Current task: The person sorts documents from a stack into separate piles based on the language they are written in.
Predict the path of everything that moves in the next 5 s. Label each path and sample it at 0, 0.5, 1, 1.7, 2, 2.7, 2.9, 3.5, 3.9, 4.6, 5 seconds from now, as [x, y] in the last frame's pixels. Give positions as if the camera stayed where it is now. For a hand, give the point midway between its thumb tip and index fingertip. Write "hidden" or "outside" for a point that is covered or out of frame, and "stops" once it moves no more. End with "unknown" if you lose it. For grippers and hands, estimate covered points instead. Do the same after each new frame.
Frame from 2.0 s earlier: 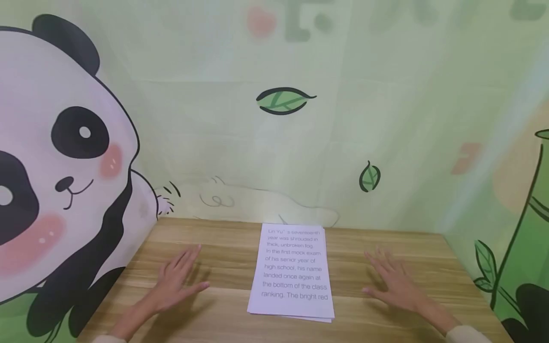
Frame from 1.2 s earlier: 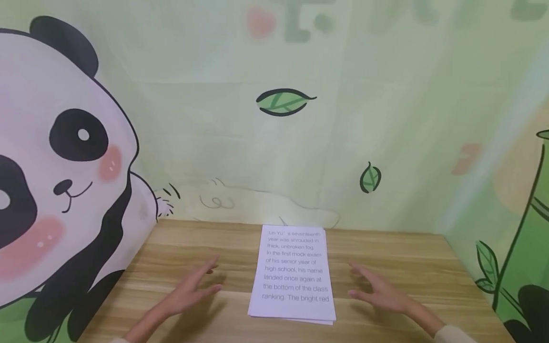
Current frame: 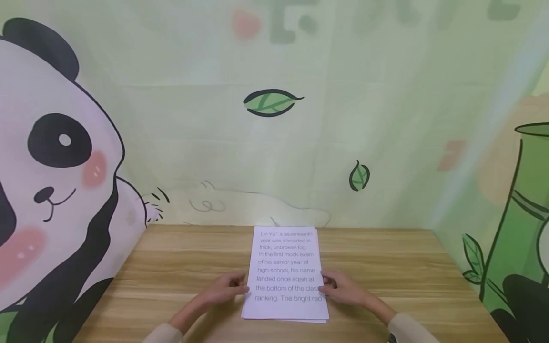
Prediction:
white sheet with English text: [286, 271] [286, 271] [287, 271] [288, 272] [290, 272] [288, 273] [288, 275] [285, 271] [279, 269] [267, 267] [260, 267]
left hand: [245, 279] [252, 277] [252, 276] [251, 272] [253, 270] [254, 274] [253, 276] [249, 276] [242, 274] [229, 274] [222, 272]
right hand: [311, 276] [310, 273] [311, 271] [312, 271] [316, 269] [317, 275] [317, 277] [317, 278] [313, 277] [300, 275] [292, 274]

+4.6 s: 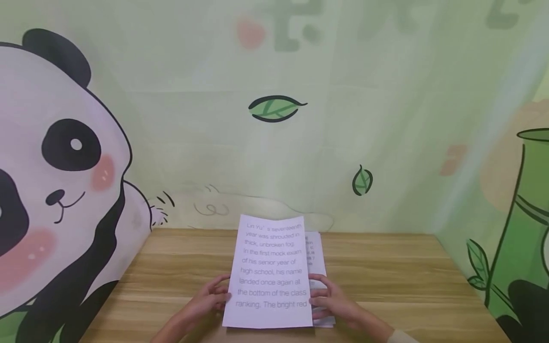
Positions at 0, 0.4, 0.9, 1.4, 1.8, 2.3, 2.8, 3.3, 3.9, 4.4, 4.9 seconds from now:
white sheet with English text: [270, 271] [263, 270] [254, 271] [244, 271] [234, 272] [219, 274] [214, 277] [209, 276] stops
left hand: [233, 276] [226, 275] [217, 278] [209, 277] [200, 279] [188, 278] [181, 278] [176, 279] [179, 272] [220, 277] [246, 285]
right hand: [303, 278] [295, 277] [286, 279] [278, 278] [268, 278] [253, 277] [247, 279] [241, 277] [251, 274] [282, 272] [309, 277]

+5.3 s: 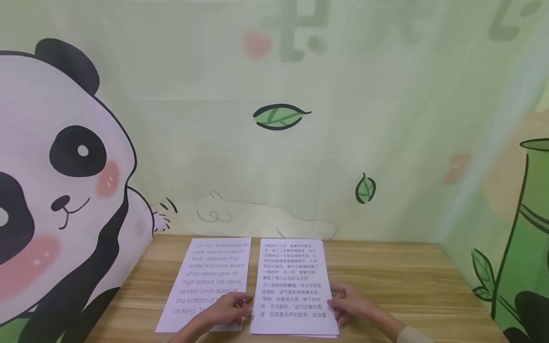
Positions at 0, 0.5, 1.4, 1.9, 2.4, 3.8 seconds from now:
white sheet with Chinese text: [293, 283] [293, 283] [294, 285] [295, 285] [295, 283] [315, 271]
left hand: [251, 294] [253, 294] [255, 296] [259, 292] [257, 293] [274, 285]
right hand: [321, 284] [322, 286] [323, 290] [325, 290] [325, 295] [347, 285]

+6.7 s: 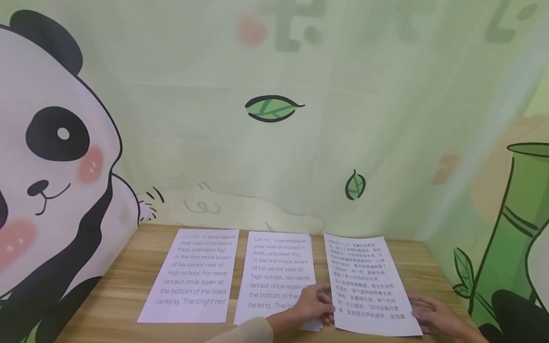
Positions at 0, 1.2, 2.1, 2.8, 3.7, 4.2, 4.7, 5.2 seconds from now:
left hand: [326, 288] [308, 281] [243, 281] [240, 279] [242, 278] [245, 282] stops

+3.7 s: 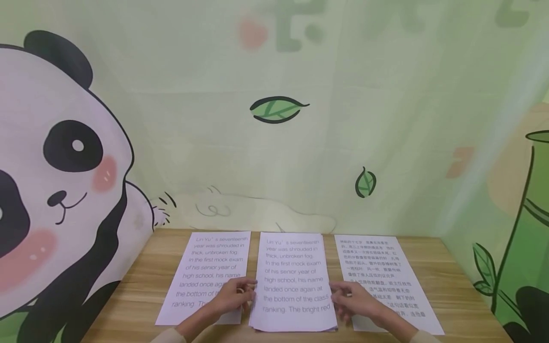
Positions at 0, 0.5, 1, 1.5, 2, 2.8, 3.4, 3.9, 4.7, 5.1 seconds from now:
white sheet with English text: [293, 279] [293, 279] [293, 280] [294, 277] [292, 270] [273, 270] [251, 271] [233, 269] [209, 277] [211, 276]
left hand: [255, 280] [258, 283] [257, 285] [257, 284] [253, 277] [235, 275] [214, 278] [198, 275] [177, 279] [174, 277]
right hand: [323, 282] [323, 284] [322, 285] [324, 283] [324, 277] [308, 276] [286, 274] [269, 272] [243, 278] [245, 275]

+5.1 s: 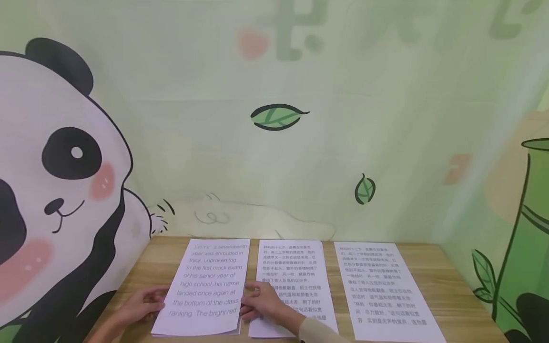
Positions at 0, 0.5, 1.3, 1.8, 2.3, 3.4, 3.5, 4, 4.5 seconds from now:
left hand: [172, 286] [187, 281] [245, 293] [255, 293] stops
right hand: [244, 283] [267, 278] [313, 280] [322, 285] [323, 290] [324, 288] stops

